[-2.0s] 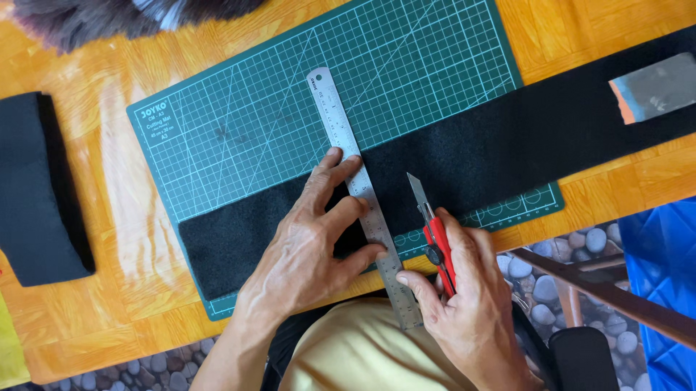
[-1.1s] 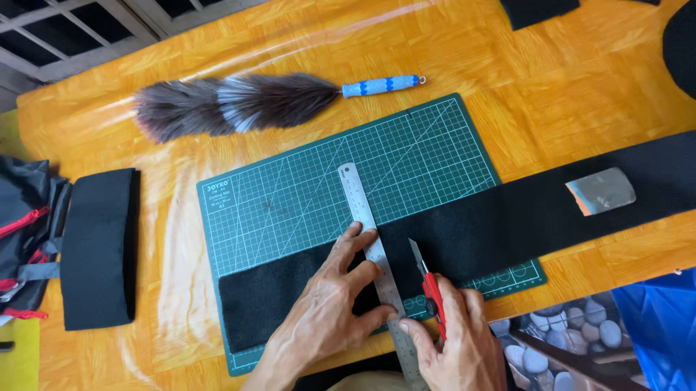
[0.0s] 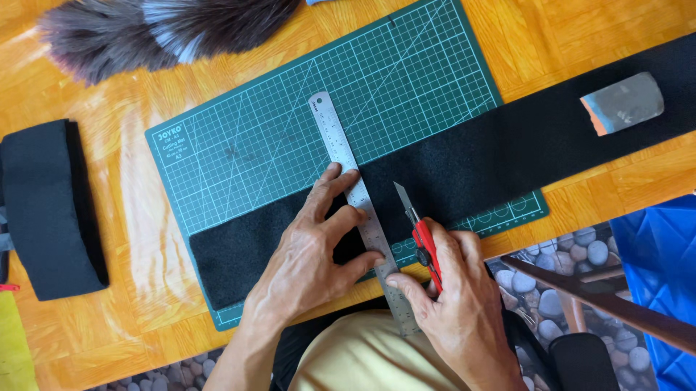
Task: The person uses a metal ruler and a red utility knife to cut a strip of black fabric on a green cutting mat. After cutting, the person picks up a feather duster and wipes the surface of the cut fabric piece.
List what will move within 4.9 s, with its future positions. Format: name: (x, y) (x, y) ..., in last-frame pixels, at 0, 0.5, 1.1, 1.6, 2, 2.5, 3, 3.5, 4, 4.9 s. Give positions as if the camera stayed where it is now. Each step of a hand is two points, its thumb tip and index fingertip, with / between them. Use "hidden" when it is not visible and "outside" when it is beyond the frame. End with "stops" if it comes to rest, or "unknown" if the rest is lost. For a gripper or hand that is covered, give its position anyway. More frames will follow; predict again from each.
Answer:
metal ruler: (364, 212) (368, 219) (368, 221) (368, 226) (368, 227) (370, 230) (370, 229) (370, 228) stops
left hand: (378, 257)/(369, 221) (380, 262)/(369, 223) (380, 265)/(367, 228) (383, 263)/(361, 202) (385, 265)/(361, 210) (386, 270)/(367, 212) (385, 272)/(364, 215) (383, 269)/(362, 211) (383, 269)/(361, 209) (377, 267)/(362, 213)

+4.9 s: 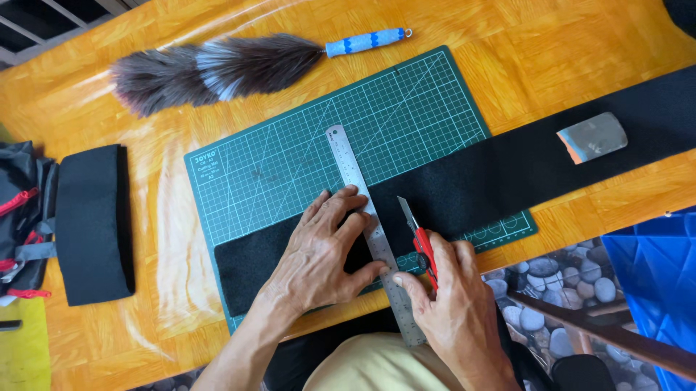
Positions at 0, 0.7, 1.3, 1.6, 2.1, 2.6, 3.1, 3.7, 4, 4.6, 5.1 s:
red utility knife: (421, 244) (421, 244) (390, 212) (380, 213) (379, 215) (379, 219) (382, 225) (385, 229) (384, 231) (388, 234) (389, 236)
right hand: (394, 277)/(423, 230) (396, 278)/(425, 232) (394, 251)/(394, 197) (389, 257)/(384, 200) (386, 261)/(382, 206) (388, 267)/(386, 210) (394, 275)/(389, 219) (398, 281)/(392, 225) (399, 282)/(391, 226) (403, 288)/(396, 231) (406, 292)/(398, 234)

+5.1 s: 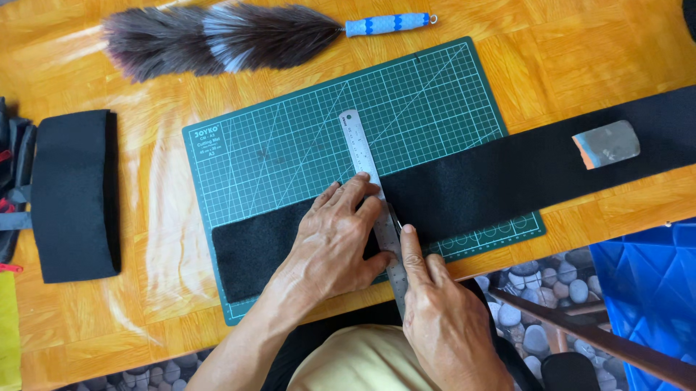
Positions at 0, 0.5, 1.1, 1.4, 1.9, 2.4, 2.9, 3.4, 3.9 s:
red utility knife: (399, 229) (402, 235) (406, 246) (409, 255) (459, 246) (450, 252) (443, 252) stops
left hand: (385, 262)/(378, 210) (387, 262)/(380, 211) (387, 262)/(379, 213) (387, 262)/(380, 211) (389, 264)/(379, 211) (390, 265)/(385, 208) (394, 269)/(389, 210) stops
right hand: (413, 286)/(409, 228) (416, 296)/(411, 234) (423, 309)/(416, 245) (424, 318)/(418, 255) (452, 281)/(463, 236) (411, 289)/(449, 243) (406, 285)/(443, 242) stops

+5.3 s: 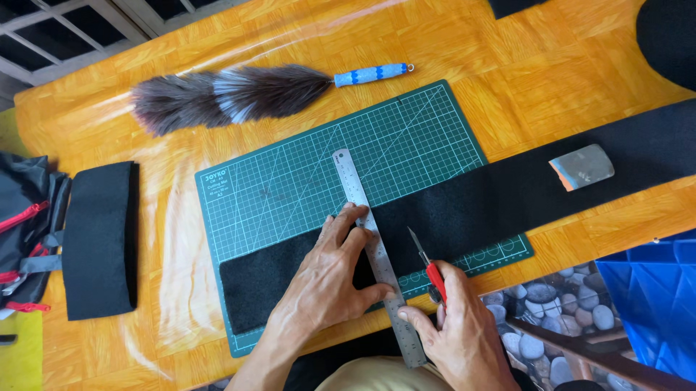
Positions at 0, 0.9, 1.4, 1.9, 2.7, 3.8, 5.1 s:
red utility knife: (433, 274) (410, 255) (388, 247) (375, 233) (376, 235) (385, 256) (400, 284)
left hand: (390, 296)/(374, 239) (383, 291)/(372, 241) (380, 288)/(369, 242) (376, 283)/(369, 237) (375, 283)/(367, 242) (377, 285)/(368, 244) (381, 290)/(372, 244)
right hand: (404, 312)/(435, 267) (410, 288)/(408, 229) (390, 273)/(386, 220) (383, 274)/(379, 222) (400, 297)/(381, 237) (414, 319)/(391, 260) (431, 361)/(403, 290)

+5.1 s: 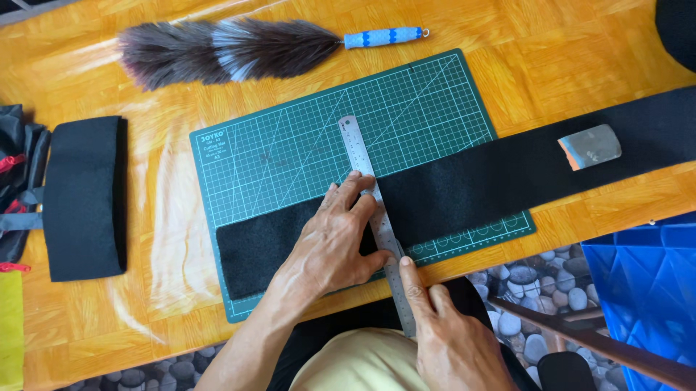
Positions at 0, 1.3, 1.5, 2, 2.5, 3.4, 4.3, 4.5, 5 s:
red utility knife: (401, 255) (435, 226) (402, 218) (385, 203) (378, 192) (385, 213) (428, 244) (413, 228) (388, 206)
right hand: (429, 331)/(405, 261) (426, 258)/(437, 197) (401, 250)/(403, 190) (395, 245)/(390, 188) (394, 252)/(382, 193) (409, 278)/(389, 215) (431, 279)/(423, 215) (412, 260)/(410, 198) (394, 243)/(391, 185)

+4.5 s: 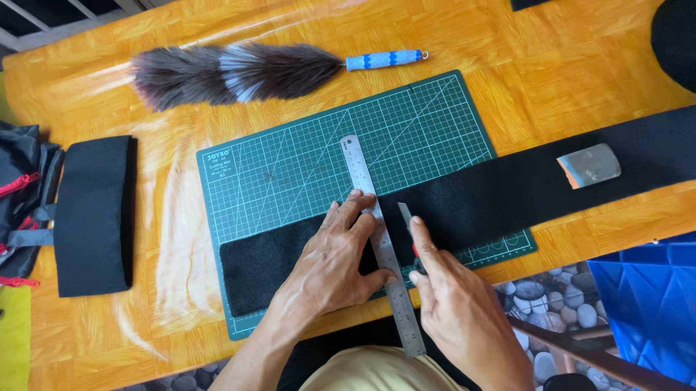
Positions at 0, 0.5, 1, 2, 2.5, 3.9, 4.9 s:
red utility knife: (414, 247) (390, 224) (380, 211) (384, 227) (398, 256) (382, 212) (380, 220)
right hand: (414, 279)/(412, 217) (396, 261)/(393, 204) (397, 270)/(385, 210) (407, 288)/(390, 228) (411, 313)/(401, 255) (395, 263)/(387, 206) (399, 277)/(386, 219)

